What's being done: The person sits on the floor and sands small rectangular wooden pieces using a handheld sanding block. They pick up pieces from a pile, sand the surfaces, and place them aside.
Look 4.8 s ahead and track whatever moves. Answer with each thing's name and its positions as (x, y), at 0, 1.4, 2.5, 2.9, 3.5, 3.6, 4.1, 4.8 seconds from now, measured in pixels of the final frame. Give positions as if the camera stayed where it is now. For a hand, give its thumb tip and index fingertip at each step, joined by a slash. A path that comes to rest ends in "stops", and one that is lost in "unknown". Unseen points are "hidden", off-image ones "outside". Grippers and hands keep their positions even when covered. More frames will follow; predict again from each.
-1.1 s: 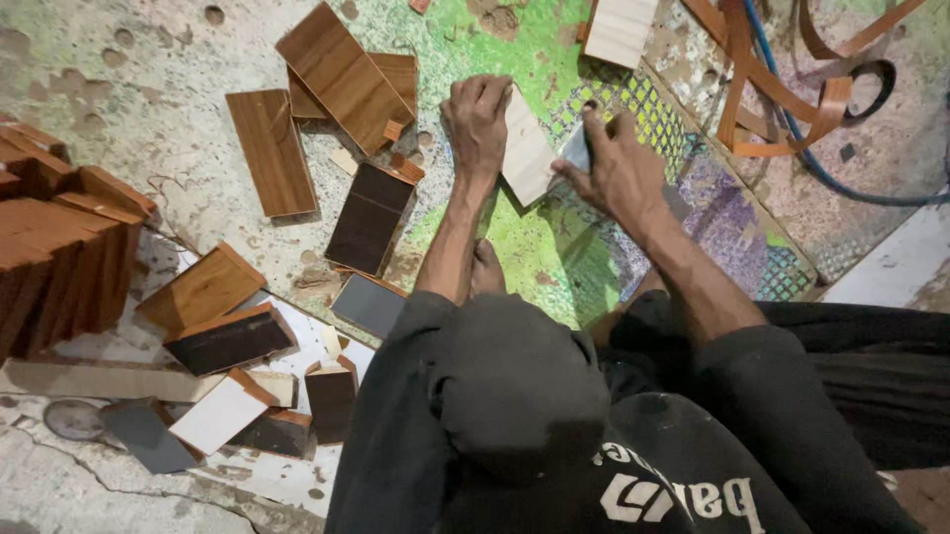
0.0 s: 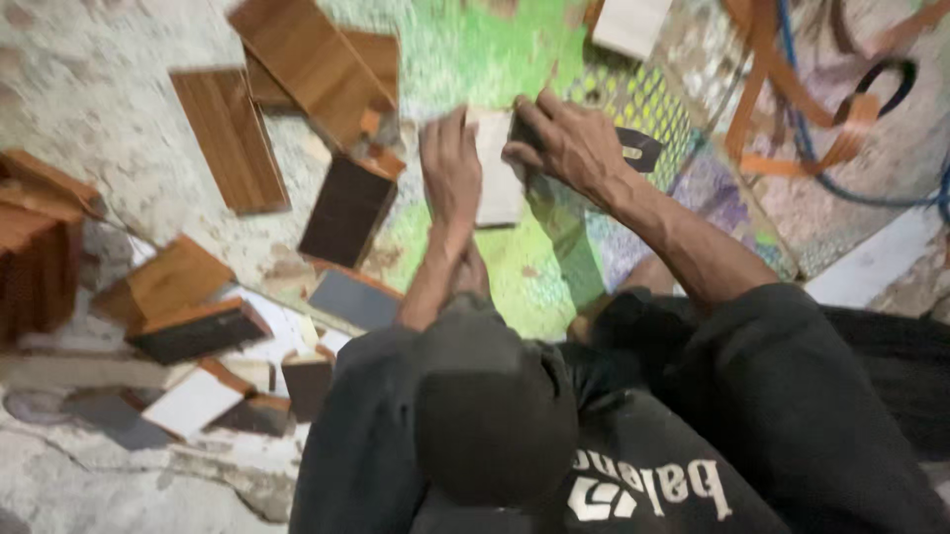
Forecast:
whitish wood-grain panel: (493, 166) (461, 176) (492, 174) (465, 151) (455, 123) (468, 139) (476, 150) (469, 126)
flat dark slotted metal blade: (601, 142) (580, 180) (561, 78) (546, 224) (512, 171) (527, 204) (561, 202) (596, 199)
left hand: (479, 119)/(466, 99) (455, 149)/(426, 122) (454, 100)/(446, 68) (467, 244)/(461, 223) (484, 245)/(482, 221) (484, 242)/(482, 218) (488, 232)/(486, 205) (451, 131)/(459, 79)
right hand: (505, 156)/(518, 106) (500, 199)/(510, 154) (473, 108)/(483, 49) (498, 224)/(524, 177) (447, 165)/(452, 133) (448, 166)/(453, 135) (458, 48)/(479, 42) (595, 120)/(595, 125)

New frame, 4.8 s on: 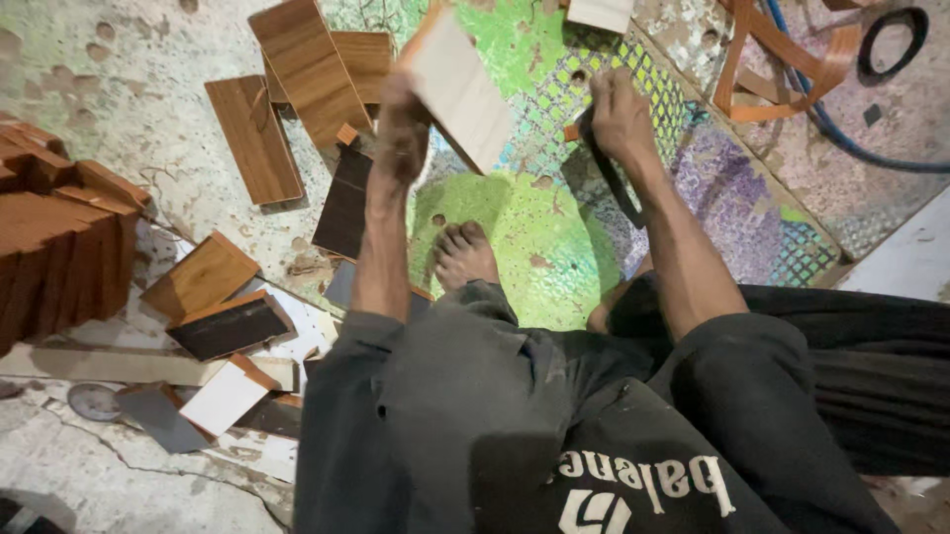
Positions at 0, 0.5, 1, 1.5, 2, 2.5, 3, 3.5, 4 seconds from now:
whitish wood-grain panel: (453, 86) (465, 95) outside outside (547, 22) (417, 138) (460, 59) (455, 71) (503, 57)
whitish wood-grain panel: (600, 13) (600, 13) (572, 23) (543, 32) (515, 41) (369, 139) (421, 80) (420, 93) (468, 75)
flat dark slotted metal blade: (612, 166) (572, 163) stops
brown wood-grain panel: (309, 71) (309, 71) (309, 71) (309, 71) (309, 71) (309, 71) (267, 103) (341, 123) (359, 101)
left hand: (434, 91)/(440, 39) (394, 87)/(406, 65) (330, 144)/(330, 133) (312, 149)/(296, 148) (252, 185)/(220, 173) (413, 161)/(406, 162) (314, 127)/(222, 126) (305, 147)/(320, 88) (347, 129)/(346, 83)
right hand: (597, 77)/(600, 84) (537, 83)/(534, 76) (602, 8)/outside (550, 13)/outside (532, 99)/outside (433, 196)/(418, 97) (464, 141)/(450, 85) (460, 146)/(462, 60) (498, 142)/(510, 51)

